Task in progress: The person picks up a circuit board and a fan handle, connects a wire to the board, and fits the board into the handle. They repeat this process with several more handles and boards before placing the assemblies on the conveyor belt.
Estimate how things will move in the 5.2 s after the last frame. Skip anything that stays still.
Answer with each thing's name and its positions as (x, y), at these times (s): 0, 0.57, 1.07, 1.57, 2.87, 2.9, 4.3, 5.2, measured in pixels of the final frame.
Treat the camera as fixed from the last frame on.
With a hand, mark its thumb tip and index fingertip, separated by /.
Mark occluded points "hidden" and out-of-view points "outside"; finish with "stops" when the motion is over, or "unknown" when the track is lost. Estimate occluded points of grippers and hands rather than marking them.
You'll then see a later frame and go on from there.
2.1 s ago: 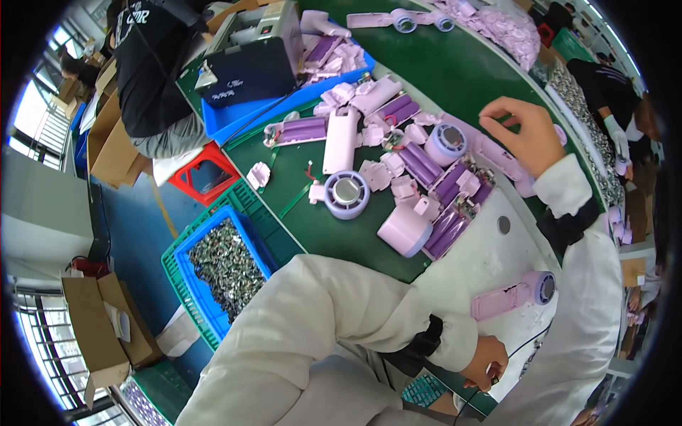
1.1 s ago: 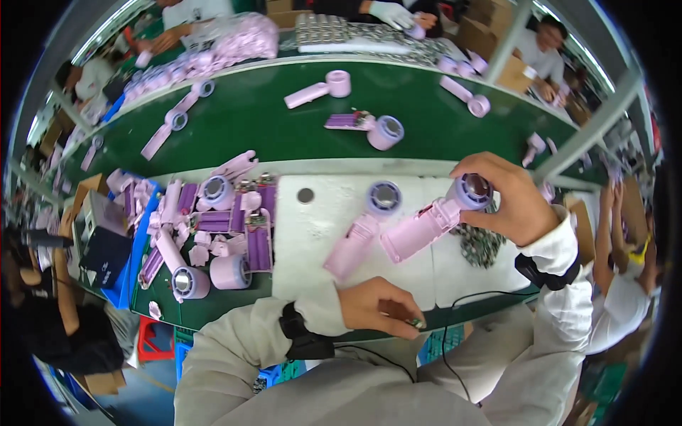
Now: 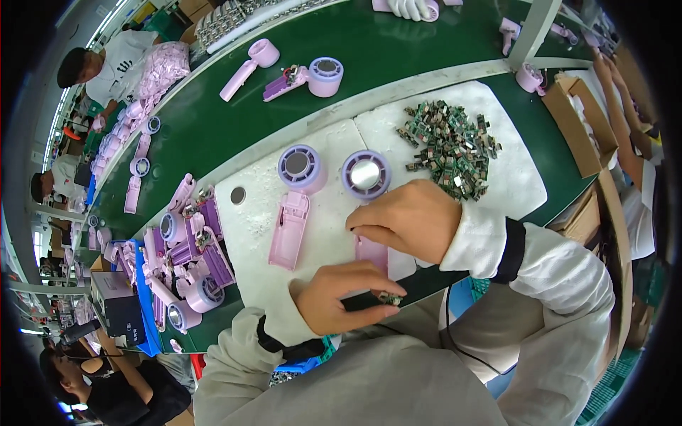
pink fan with open handle: (368, 208) (373, 195) (378, 208) (386, 218) (380, 217) (381, 216) stops
small green circuit board: (389, 298) (338, 216) (347, 222) (361, 233) (354, 227) (354, 226) (357, 222) (362, 227)
left hand: (387, 312)/(401, 293) (333, 229)/(333, 203) (337, 234)/(340, 208) (346, 243)/(353, 218) (343, 235)/(350, 215) (343, 235)/(349, 215) (343, 231)/(349, 211) (344, 236)/(353, 216)
right hand: (368, 229)/(359, 223) (365, 206)/(358, 198) (361, 222)/(359, 213) (377, 227)/(371, 220) (379, 227)/(372, 218) (377, 221)/(372, 211) (381, 227)/(371, 219) (376, 221)/(373, 211)

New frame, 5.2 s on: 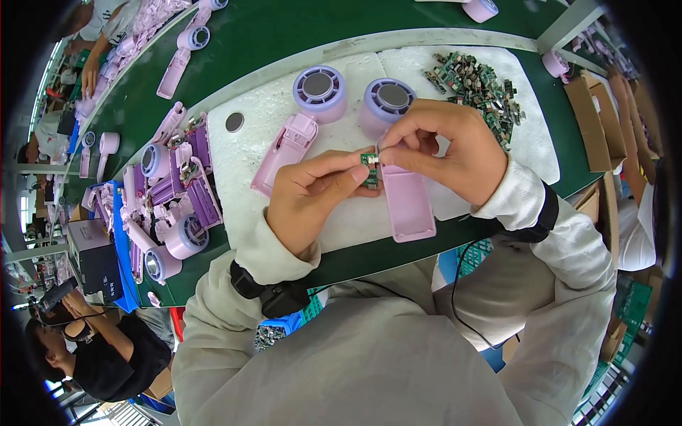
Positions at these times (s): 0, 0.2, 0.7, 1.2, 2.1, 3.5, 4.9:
pink fan with open handle: (400, 162) (407, 167) (402, 159) (411, 112) (470, 20) stops
small green circuit board: (370, 169) (373, 182) (370, 177) (381, 93) (343, 19) hidden hidden
pink fan with open handle: hidden hidden hidden hidden outside outside (419, 159)
small green circuit board: hidden hidden hidden hidden hidden (437, 143) (398, 225)
left hand: (357, 174)/(369, 153) (364, 187)/(378, 168) (362, 184)/(374, 162) (357, 175)/(358, 140) (431, 138)/(437, 122) (445, 151)/(445, 129) (392, 239)/(411, 216)
right hand: (396, 160)/(395, 149) (398, 171)/(399, 160) (391, 168)/(391, 158) (397, 102)/(385, 95) outside outside (428, 186)/(402, 171)

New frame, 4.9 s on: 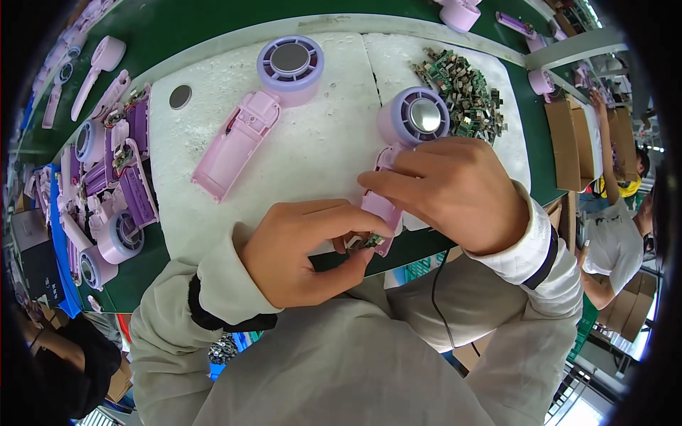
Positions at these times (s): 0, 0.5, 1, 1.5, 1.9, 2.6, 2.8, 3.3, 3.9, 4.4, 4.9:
pink fan with open handle: (396, 165) (395, 168) (397, 167) (395, 167) (394, 167) (395, 170) (392, 168) (394, 166) (387, 173) (384, 178) (391, 190)
small green circuit board: (368, 242) (366, 241) (366, 241) (345, 177) (349, 181) (356, 190) (352, 186) (347, 173) (353, 178) (350, 179) (360, 204)
left hand: (359, 256)/(385, 233) (356, 261)/(383, 237) (357, 261)/(384, 237) (344, 205)/(357, 172) (347, 202)/(354, 164) (350, 209)/(360, 173) (349, 206)/(358, 169) (341, 198)/(352, 161) (339, 200)/(354, 155) (337, 202)/(348, 157) (344, 218)/(363, 183)
right hand: (401, 196)/(376, 177) (398, 215)/(372, 190) (394, 198)/(380, 176) (394, 182)/(385, 170) (400, 186)/(382, 173) (389, 184)/(378, 172) (381, 178)/(374, 162) (392, 182)/(376, 170) (381, 188)/(373, 174) (377, 190)/(373, 174) (381, 205)/(383, 186)

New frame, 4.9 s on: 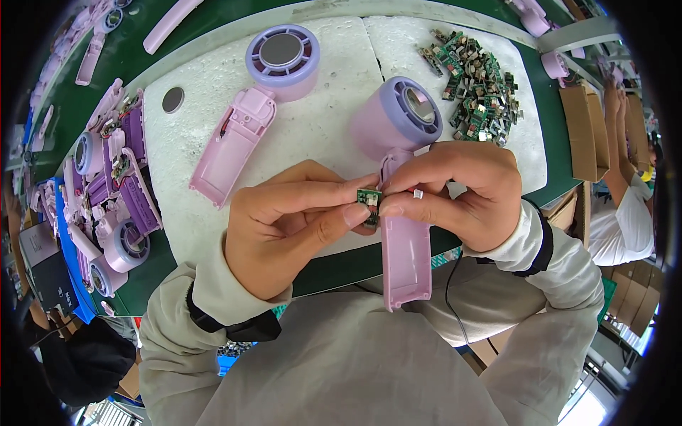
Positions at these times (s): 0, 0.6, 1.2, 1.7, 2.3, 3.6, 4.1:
pink fan with open handle: (402, 186) (384, 165) (388, 162) (384, 160) (363, 166) outside outside
small green circuit board: (369, 204) (342, 169) (352, 170) (346, 165) (327, 142) outside hidden
pink fan with closed handle: (175, 21) (175, 21) (175, 21) (175, 21) (175, 21) outside outside
small green circuit board: hidden hidden hidden hidden hidden (390, 230) (372, 231)
left hand: (351, 221)/(370, 183) (337, 191)/(347, 153) (341, 194)/(350, 157) (337, 189)/(348, 151) (325, 177)/(322, 127) (371, 232)/(393, 222) (364, 252)/(381, 224)
right hand: (391, 207)/(392, 186) (385, 189)/(377, 177) (387, 175)/(385, 163) (382, 172)/(382, 163) (381, 152)/(371, 137) outside outside

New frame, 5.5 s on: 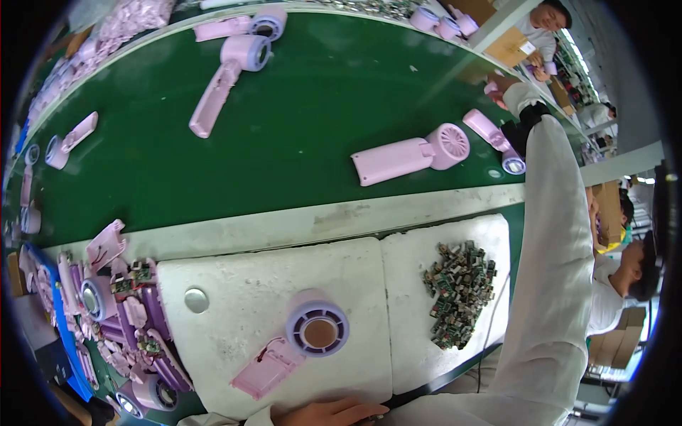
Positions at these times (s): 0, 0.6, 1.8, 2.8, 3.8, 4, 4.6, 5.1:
pink fan with open handle: (493, 91) (432, 321) (381, 358) (384, 368) (383, 372) (381, 365) (370, 356) (372, 360)
small green circuit board: hidden (345, 399) (355, 388) (334, 361) (354, 381) (354, 376) (337, 365) (337, 366)
left hand: outside/(383, 413) (353, 418)/(364, 396) (353, 407)/(373, 393) (334, 382)/(339, 357) (347, 397)/(365, 380) (343, 393)/(364, 379) (337, 380)/(343, 356) (336, 381)/(342, 355)
right hand: (483, 69)/(485, 85) (438, 388)/(449, 392) (382, 373)/(366, 373) (374, 375)/(370, 368) (376, 382)/(374, 376) (374, 377)/(372, 372) (376, 383)/(365, 382) (366, 378)/(356, 381)

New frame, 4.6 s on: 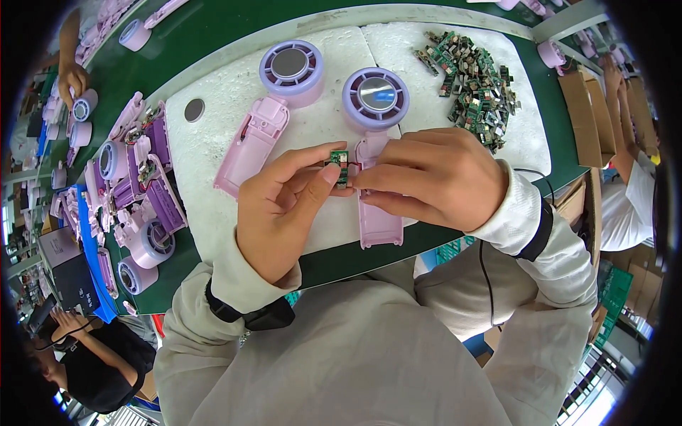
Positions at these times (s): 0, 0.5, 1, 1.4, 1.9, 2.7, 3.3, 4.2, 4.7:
pink fan with open handle: (377, 154) (379, 153) (380, 154) (377, 154) (371, 152) outside outside stops
small green circuit board: (339, 168) (338, 166) (346, 167) (343, 165) (336, 160) outside outside stops
pink fan with open handle: hidden hidden hidden hidden hidden outside outside (471, 50) (427, 78)
small green circuit board: hidden hidden hidden hidden hidden hidden hidden (391, 132) (396, 194)
left hand: (334, 175)/(342, 146) (330, 170)/(340, 144) (336, 179)/(345, 147) (332, 185)/(341, 151) (332, 185)/(331, 144) (443, 144)/(447, 110) (445, 141)/(445, 123) (402, 143)/(413, 124) (396, 209)/(405, 185)
right hand: (390, 196)/(370, 180) (373, 179)/(354, 166) (379, 169)/(379, 142) (366, 172)/(380, 148) (365, 160)/(375, 142) outside outside (496, 101)/(522, 90) (447, 149)/(457, 140)

